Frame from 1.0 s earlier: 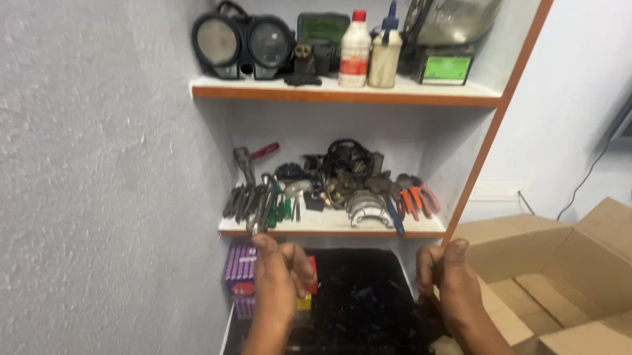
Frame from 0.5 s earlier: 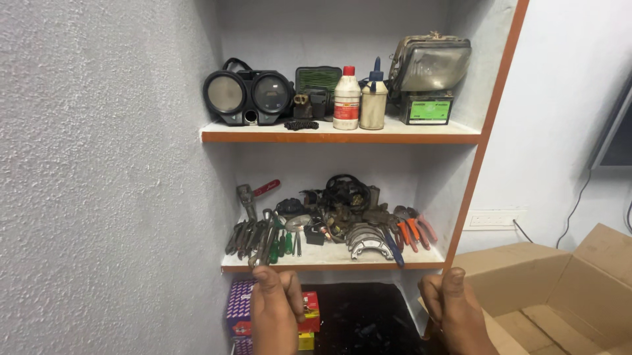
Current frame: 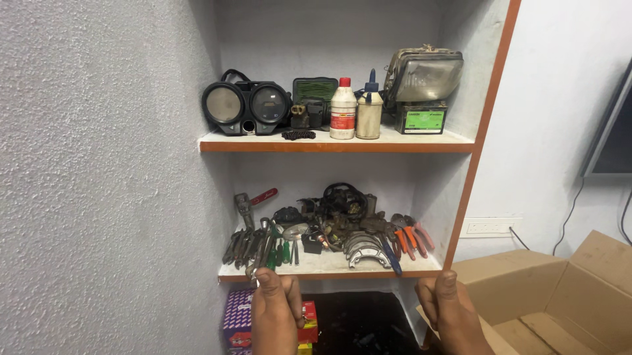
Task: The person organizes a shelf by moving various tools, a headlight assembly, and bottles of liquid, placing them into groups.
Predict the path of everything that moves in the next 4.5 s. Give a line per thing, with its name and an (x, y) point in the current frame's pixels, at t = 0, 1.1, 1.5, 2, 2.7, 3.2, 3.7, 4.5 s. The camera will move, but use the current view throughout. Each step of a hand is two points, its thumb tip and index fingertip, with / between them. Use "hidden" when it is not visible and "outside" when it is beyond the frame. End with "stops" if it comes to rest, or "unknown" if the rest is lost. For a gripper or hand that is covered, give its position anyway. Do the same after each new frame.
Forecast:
left hand: (255, 271)/(290, 314) (324, 282)/(272, 244) (321, 284)/(269, 245) (313, 287)/(265, 250) (313, 283)/(258, 245) (315, 301)/(248, 259) (312, 308)/(245, 257) (312, 320)/(247, 259)
right hand: (454, 269)/(443, 318) (378, 293)/(400, 234) (378, 293)/(400, 234) (378, 301)/(401, 243) (378, 296)/(397, 237) (376, 297)/(397, 238) (375, 299)/(397, 238) (373, 306)/(396, 243)

